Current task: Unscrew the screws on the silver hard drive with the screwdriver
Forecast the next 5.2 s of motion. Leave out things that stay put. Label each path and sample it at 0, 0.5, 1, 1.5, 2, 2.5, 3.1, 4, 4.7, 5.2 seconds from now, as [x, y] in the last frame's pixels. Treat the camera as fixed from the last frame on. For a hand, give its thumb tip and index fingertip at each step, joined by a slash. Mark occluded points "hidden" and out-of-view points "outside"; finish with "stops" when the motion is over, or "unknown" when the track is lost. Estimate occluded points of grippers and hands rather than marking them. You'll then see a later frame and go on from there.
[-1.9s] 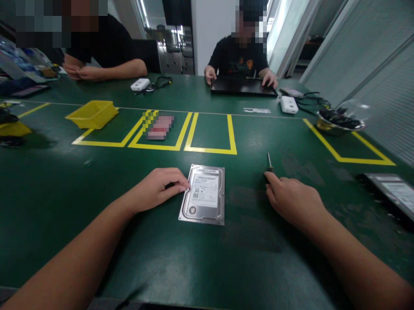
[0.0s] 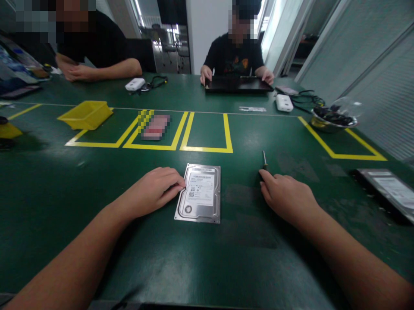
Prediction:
black and yellow screwdriver: [265, 167] [265, 167] [265, 167] [265, 168] [265, 167] [265, 168] [265, 167] [265, 163] [260, 166] [183, 151]
right hand: [263, 182]/[261, 173] [262, 182]/[261, 173] [262, 182]/[260, 174] [262, 182]/[261, 174] [262, 182]/[261, 174] [262, 182]/[260, 174] [261, 182]/[260, 175] [258, 179]/[260, 164] [253, 175]/[245, 158] [173, 143]/[177, 125]

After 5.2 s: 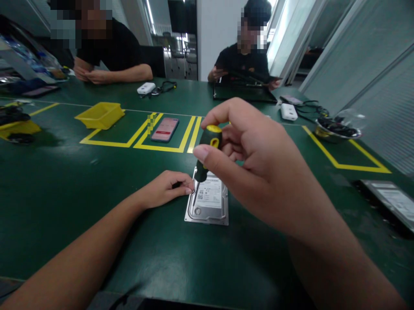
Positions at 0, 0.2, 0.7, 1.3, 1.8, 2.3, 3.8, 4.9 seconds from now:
black and yellow screwdriver: [206, 155] [204, 164] [204, 162] [204, 162] [203, 163] [203, 163] [196, 165] [196, 167]
right hand: [199, 148]/[202, 132] [198, 158]/[198, 145] [201, 159]/[202, 148] [200, 160]/[202, 150] [199, 163]/[201, 154] [199, 162]/[201, 153] [196, 167]/[190, 156] [190, 166]/[187, 160]

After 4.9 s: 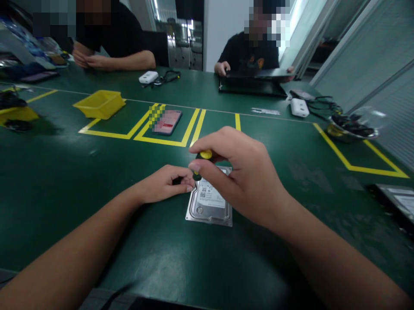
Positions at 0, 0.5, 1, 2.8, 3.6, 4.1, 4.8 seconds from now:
black and yellow screwdriver: [201, 164] [195, 165] [197, 161] [192, 166] [190, 162] [193, 160] [193, 159]
right hand: [195, 163]/[191, 155] [196, 164]/[188, 154] [208, 153]/[190, 147] [204, 158]/[185, 156] [199, 168]/[176, 154] [202, 167]/[184, 150] [199, 168]/[184, 151]

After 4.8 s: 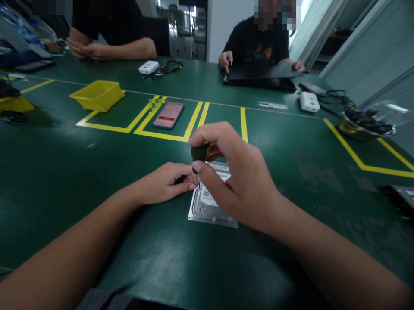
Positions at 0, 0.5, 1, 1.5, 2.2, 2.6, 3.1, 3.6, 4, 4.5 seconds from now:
black and yellow screwdriver: [199, 157] [197, 160] [190, 167] [193, 162] [194, 159] [197, 163] [195, 166] stops
right hand: [205, 167]/[189, 147] [202, 169]/[185, 148] [195, 180]/[171, 159] [189, 171]/[179, 154] [194, 163]/[184, 150] [199, 158]/[190, 150] [194, 159]/[191, 153] [208, 158]/[190, 148] [202, 162]/[190, 156] [217, 162]/[186, 154]

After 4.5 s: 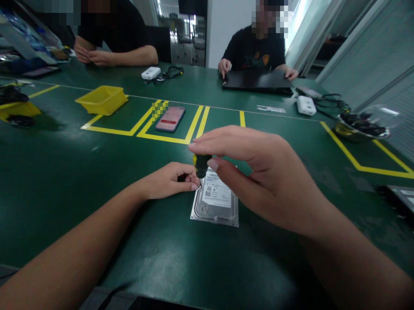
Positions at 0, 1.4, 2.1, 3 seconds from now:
right hand: [219, 161]/[191, 153] [223, 159]/[192, 161] [211, 167]/[195, 168] [215, 165]/[187, 160]

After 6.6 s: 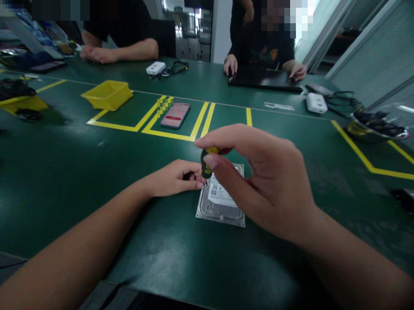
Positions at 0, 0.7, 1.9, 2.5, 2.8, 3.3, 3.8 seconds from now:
right hand: [217, 157]/[197, 151] [213, 160]/[197, 152] [206, 162]/[204, 155] [223, 155]/[199, 150] [211, 160]/[205, 157] [219, 160]/[195, 152] [224, 163]/[190, 150]

